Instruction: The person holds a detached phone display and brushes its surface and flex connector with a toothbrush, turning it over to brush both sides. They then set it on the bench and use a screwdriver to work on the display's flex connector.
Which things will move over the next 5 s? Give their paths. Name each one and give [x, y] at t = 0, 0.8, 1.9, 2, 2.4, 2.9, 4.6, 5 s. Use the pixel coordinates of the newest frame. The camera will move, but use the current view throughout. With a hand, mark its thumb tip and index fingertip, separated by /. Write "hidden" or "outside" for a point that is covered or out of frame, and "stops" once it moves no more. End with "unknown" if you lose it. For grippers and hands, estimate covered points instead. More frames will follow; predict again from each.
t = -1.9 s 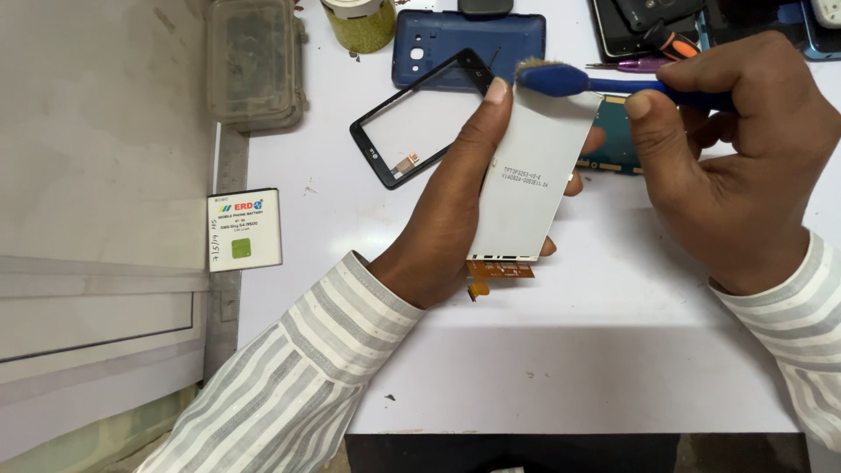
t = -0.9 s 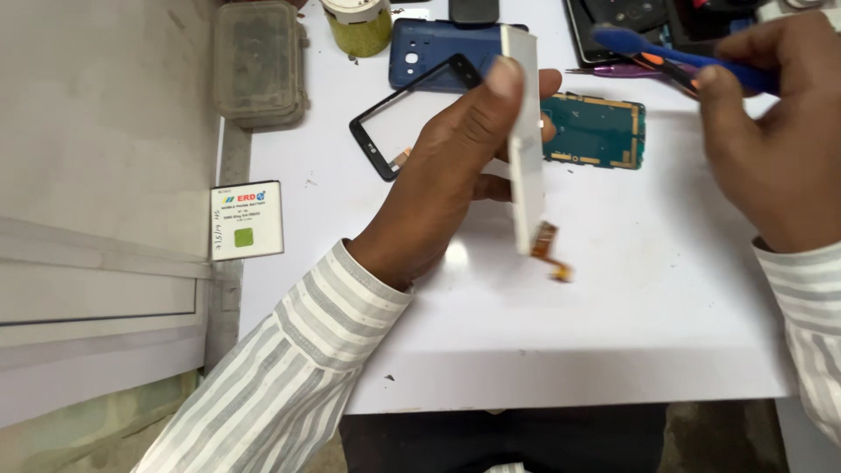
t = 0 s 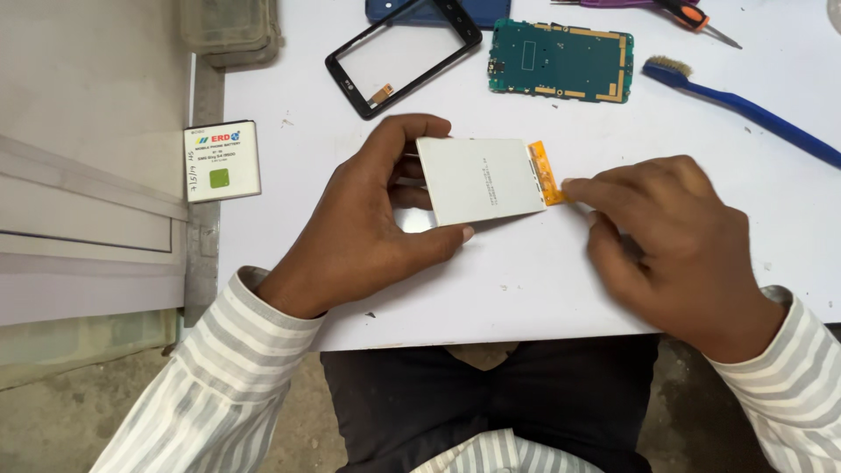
white phone display with orange flex cable: [484, 180] [484, 187] [492, 179] [496, 176] [651, 172] outside outside outside
left hand: [465, 238]/[448, 134] [426, 256]/[429, 138] [494, 222]/[471, 156] [506, 222]/[473, 155] [691, 209]/[643, 124] outside outside outside
right hand: [607, 225]/[574, 191] [603, 223]/[566, 195] [599, 207]/[588, 170] [613, 199]/[605, 164] [811, 246]/[814, 203] outside unknown

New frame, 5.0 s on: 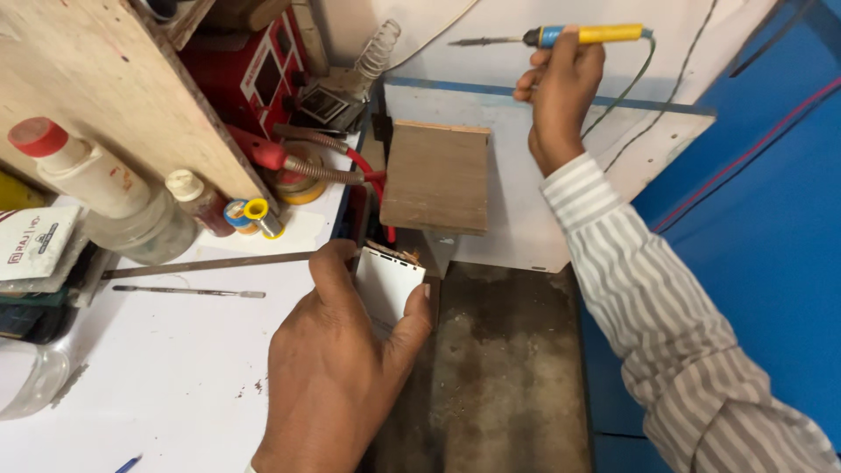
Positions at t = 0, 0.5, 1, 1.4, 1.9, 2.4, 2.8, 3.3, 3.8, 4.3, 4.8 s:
white phone display with orange flex cable: [385, 294] [373, 349] outside outside outside outside outside outside outside outside outside
yellow and blue soldering iron: [549, 37] [538, 126] [450, 281] [413, 349] [290, 458] outside outside outside outside outside outside
left hand: [421, 296]/[341, 250] [415, 345]/[326, 326] outside outside outside outside outside outside outside outside outside
right hand: [572, 28]/[557, 42] [566, 129]/[537, 138] [499, 282]/[467, 273] [469, 347]/[429, 335] [328, 441]/[308, 451] outside outside outside outside outside outside

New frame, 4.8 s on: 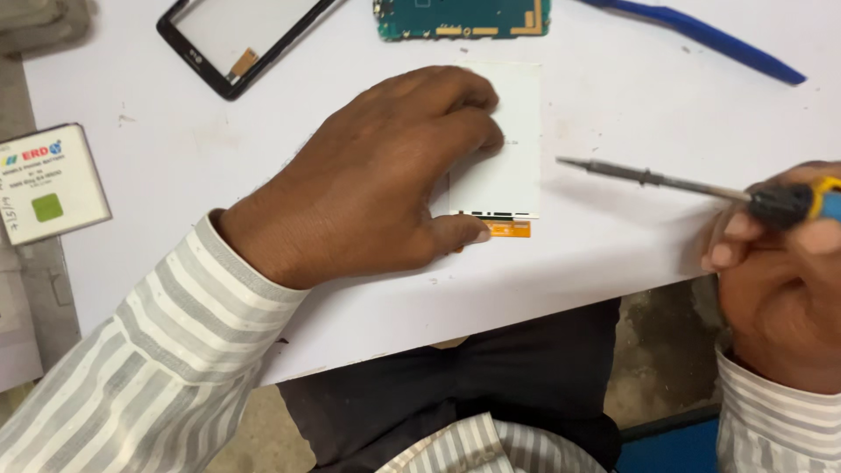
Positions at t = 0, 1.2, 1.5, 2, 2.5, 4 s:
white phone display with orange flex cable: [499, 151] [492, 136] [482, 121] [474, 125] [478, 156] [472, 136]
yellow and blue soldering iron: [778, 205] [729, 210] [728, 148] [741, 190] [747, 207] [740, 249]
left hand: [474, 234]/[488, 142] [487, 227]/[483, 135] [486, 197]/[443, 122] [489, 205]/[449, 90] [497, 206]/[505, 117] [503, 238]/[506, 123]
right hand: [799, 229]/[776, 220] [770, 236]/[738, 261] [784, 226]/[743, 247] [793, 231]/[740, 246] [792, 236]/[737, 251] [764, 260]/[749, 237]

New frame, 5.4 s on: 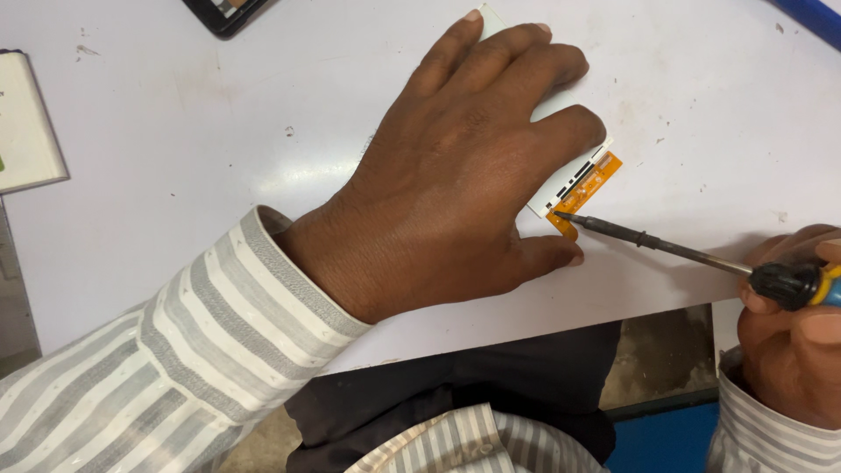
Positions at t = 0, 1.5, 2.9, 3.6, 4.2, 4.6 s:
white phone display with orange flex cable: [549, 147] [542, 147] [538, 144] [536, 129] stops
yellow and blue soldering iron: [778, 281] [754, 274] [729, 265] [781, 237] [742, 242] [738, 241]
left hand: [565, 260]/[592, 139] [561, 259]/[583, 142] [556, 260]/[569, 145] [558, 231]/[572, 112] [560, 230]/[574, 110] unknown
right hand: [793, 291]/[793, 256] [767, 291]/[783, 266] [744, 268]/[778, 244] [809, 250]/[823, 235] [753, 246]/[794, 234] [752, 243]/[791, 232]

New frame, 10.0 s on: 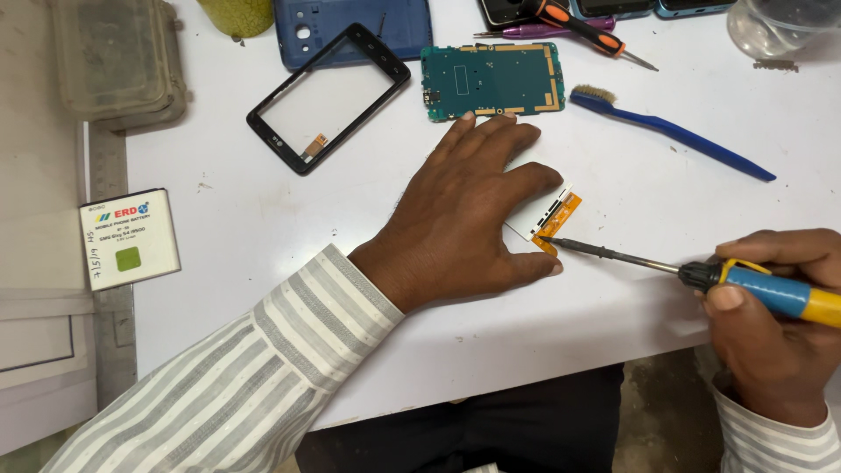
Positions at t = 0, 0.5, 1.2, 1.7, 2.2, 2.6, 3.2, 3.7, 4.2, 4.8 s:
white phone display with orange flex cable: [524, 196] [524, 195] [525, 195] [525, 195] [525, 195] [525, 195] [524, 194] [521, 197] [512, 202] [492, 211]
yellow and blue soldering iron: [703, 275] [702, 274] [698, 273] [699, 271] [700, 273] [702, 274] [720, 269] [773, 254] [781, 250] [712, 194]
right hand: [712, 272]/[742, 267] [709, 273]/[741, 265] [709, 274]/[740, 266] [708, 274]/[741, 266] [709, 273]/[737, 265] [710, 273]/[740, 266] [734, 276]/[754, 269] [797, 272]/[789, 255] [814, 265]/[797, 251] [716, 219]/[752, 195]

